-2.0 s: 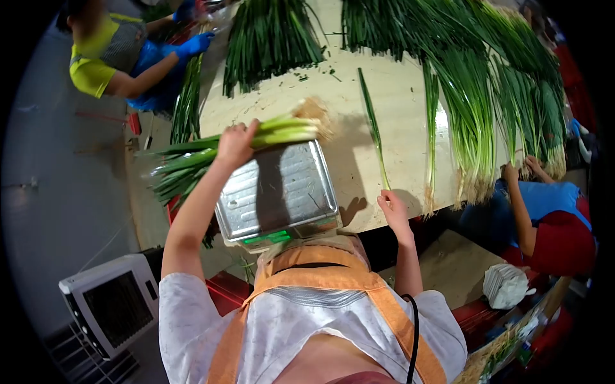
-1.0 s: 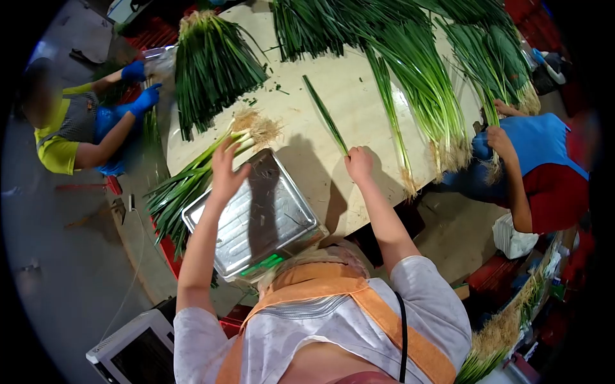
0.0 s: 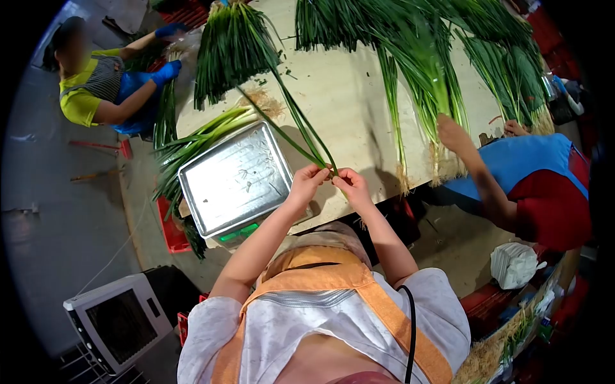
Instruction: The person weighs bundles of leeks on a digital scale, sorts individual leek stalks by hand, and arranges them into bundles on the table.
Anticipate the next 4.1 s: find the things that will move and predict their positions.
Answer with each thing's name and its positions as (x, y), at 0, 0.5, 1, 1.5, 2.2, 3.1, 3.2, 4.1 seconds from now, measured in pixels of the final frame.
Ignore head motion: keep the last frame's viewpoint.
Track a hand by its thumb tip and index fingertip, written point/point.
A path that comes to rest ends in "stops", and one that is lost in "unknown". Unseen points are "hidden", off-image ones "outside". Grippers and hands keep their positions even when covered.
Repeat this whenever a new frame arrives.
thin leek stalk: (322, 158) (271, 138) (319, 150) (322, 155) (314, 148) (334, 151) (336, 151) (316, 154)
slender leek with forked leaves: hidden hidden hidden hidden (402, 128) (376, 154) (375, 157) (411, 139)
left hand: (327, 169)/(331, 169) (268, 131)/(273, 131) (326, 155)/(328, 159) (332, 162)/(333, 167) (329, 157)/(322, 149) (343, 160)/(343, 155) (344, 159)/(345, 154) (323, 160)/(324, 157)
right hand: (335, 179)/(334, 177) (390, 233)/(397, 229) (349, 203)/(351, 192) (349, 192)/(347, 191) (408, 156)/(413, 151) (381, 184)/(374, 184) (378, 187)/(372, 188) (425, 177)/(428, 173)

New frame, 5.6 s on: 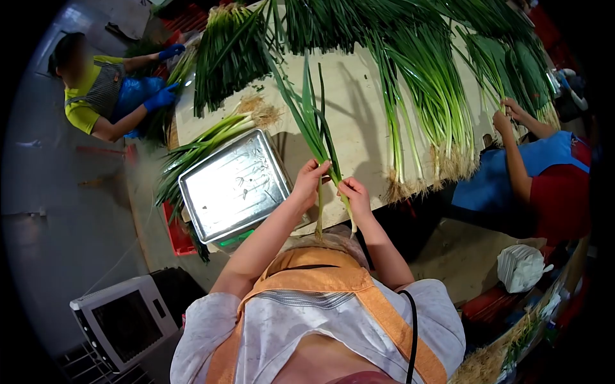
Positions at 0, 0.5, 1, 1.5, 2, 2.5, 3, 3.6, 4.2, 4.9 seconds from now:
thin leek stalk: (320, 165) (320, 166) (245, 136) (264, 149) (261, 153) hidden hidden hidden hidden hidden
thick leek stalk: (325, 161) (320, 160) (245, 127) (266, 145) (263, 152) (278, 154) (276, 155) (272, 147) (274, 147) (276, 167)
long leek leaf: hidden (366, 148) (415, 210) hidden hidden hidden hidden hidden hidden hidden
small bunch of leeks: (395, 120) (395, 120) (395, 120) (395, 120) (395, 120) (396, 116) (351, 134) (326, 158) stops
large pile of leeks: (437, 101) (437, 101) (437, 101) (437, 101) (437, 101) (437, 101) (437, 101) (431, 92) (425, 95) (358, 128)
left hand: (325, 161)/(327, 162) (325, 162)/(326, 163) (238, 123)/(242, 121) (263, 137)/(266, 137) (263, 148)/(266, 146) (279, 148)/(282, 146) (276, 151)/(279, 149) (275, 146)/(277, 146) (277, 147)/(280, 146) (279, 167)/(282, 165)
right hand: (340, 183)/(339, 188) (352, 186)/(348, 189) (409, 240)/(418, 234) (400, 151)/(417, 137) (402, 156)/(412, 153) (388, 152)/(406, 136) (368, 172)/(377, 148) (454, 99)/(476, 103) (437, 114)/(445, 100) (368, 155)/(386, 131)

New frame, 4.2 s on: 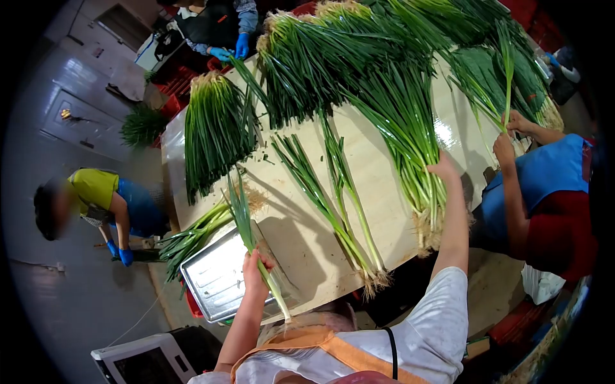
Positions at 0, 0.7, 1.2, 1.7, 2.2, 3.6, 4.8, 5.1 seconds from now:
thick leek stalk: (252, 250) (254, 271) (251, 283) (255, 280) (268, 276) hidden hidden hidden
large pile of leeks: (411, 149) (343, 204) (344, 208) (354, 207) (361, 198) stops
thick bundle of leeks: hidden hidden hidden hidden (358, 220) (323, 247) (306, 258) (305, 257)
left hand: (254, 250)/(258, 247) (257, 271)/(260, 268) (253, 280)/(254, 271) (258, 278)/(259, 271) (272, 275)/(271, 267) (325, 269)/(317, 257) (303, 269)/(324, 267) (306, 268)/(321, 269)
right hand: (427, 168)/(435, 147) (354, 235)/(371, 204) (340, 246)/(380, 223) (378, 240)/(390, 220) (354, 254)/(376, 223) (327, 275)/(334, 256) (325, 282)/(328, 285) (322, 300)/(329, 304)

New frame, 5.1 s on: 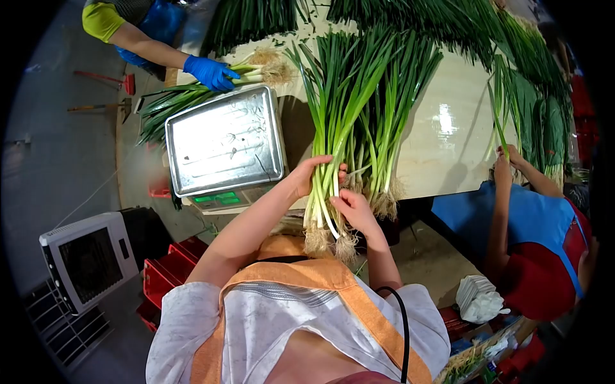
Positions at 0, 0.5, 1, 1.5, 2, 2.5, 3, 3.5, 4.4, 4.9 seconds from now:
thick bundle of leeks: (332, 144) (332, 139) (344, 134) (344, 130) (347, 147) (322, 129) (234, 145) (231, 148) (227, 144) (227, 144)
single leek stalk: hidden hidden hidden hidden hidden hidden hidden hidden (377, 115) (346, 67)
left hand: (330, 156)/(342, 164) (338, 157)/(340, 162) (355, 148)/(360, 153) (355, 164)/(351, 158) (334, 219)/(321, 174) (260, 232)/(252, 182) (214, 172)/(208, 147) (220, 175)/(218, 147) (154, 184)/(142, 172) (155, 193)/(145, 182)
right hand: (332, 199)/(336, 206) (366, 214)/(354, 207) (363, 237)/(372, 211) (370, 213)/(373, 198) (329, 174)/(341, 164) (258, 182)/(272, 156) (235, 169)/(217, 145) (283, 144)/(293, 126) (380, 155)/(387, 158) (352, 108)/(358, 100)

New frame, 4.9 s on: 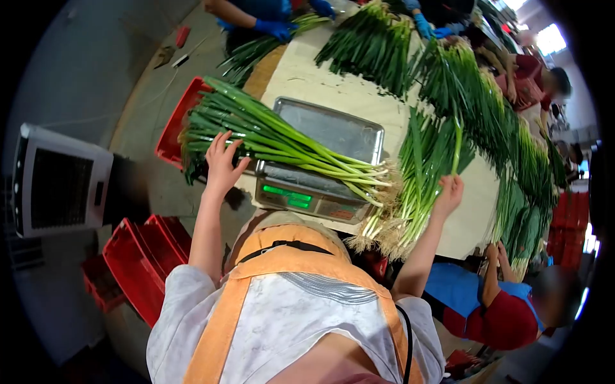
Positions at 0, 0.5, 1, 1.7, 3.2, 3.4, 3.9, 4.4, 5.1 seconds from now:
single leek stalk: (456, 154) (298, 144) hidden hidden hidden hidden hidden hidden hidden
right hand: (449, 178)/(452, 175) (362, 174)/(363, 168) (416, 188)/(422, 183) (405, 225)/(417, 223) (414, 215)/(425, 215) (412, 209)/(419, 207) (410, 220)/(424, 216) (418, 225)/(424, 222) (429, 223)/(431, 225)

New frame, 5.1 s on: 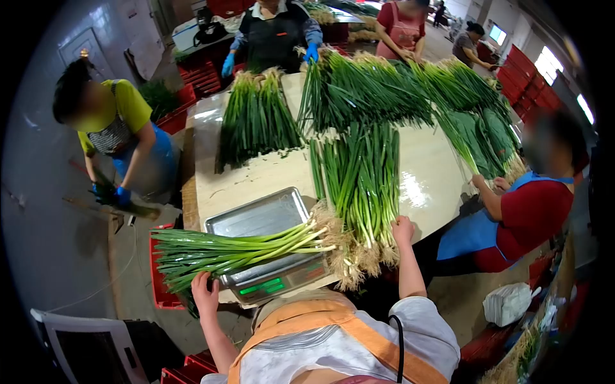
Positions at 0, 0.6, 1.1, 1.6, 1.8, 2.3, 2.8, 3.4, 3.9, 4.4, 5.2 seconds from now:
thick bundle of leeks: (248, 248) (248, 248) (248, 248) (248, 248) (248, 248) (248, 248) (248, 248) (249, 250) (251, 249) (248, 249) (217, 194)
leafy leek stalk: (396, 192) (412, 180) (287, 182) (251, 241) (249, 241) hidden hidden hidden hidden hidden hidden
left hand: (215, 283)/(208, 274) (219, 275)/(213, 266) (215, 281)/(208, 272) (213, 284)/(206, 276) (212, 283)/(204, 275) (209, 278)/(201, 270) (224, 264)/(218, 256) (272, 266)/(271, 233) (273, 262)/(278, 230) (268, 252)/(279, 228) (230, 197)/(235, 174)
right hand: (393, 222)/(397, 222) (414, 192)/(409, 185) (322, 229)/(317, 220) (294, 243)/(288, 237) (294, 243)/(288, 233) (349, 228)/(347, 224) (335, 225)/(333, 220) (316, 243)/(315, 235) (352, 226)/(356, 220) (335, 227)/(340, 218) (372, 277)/(373, 276)

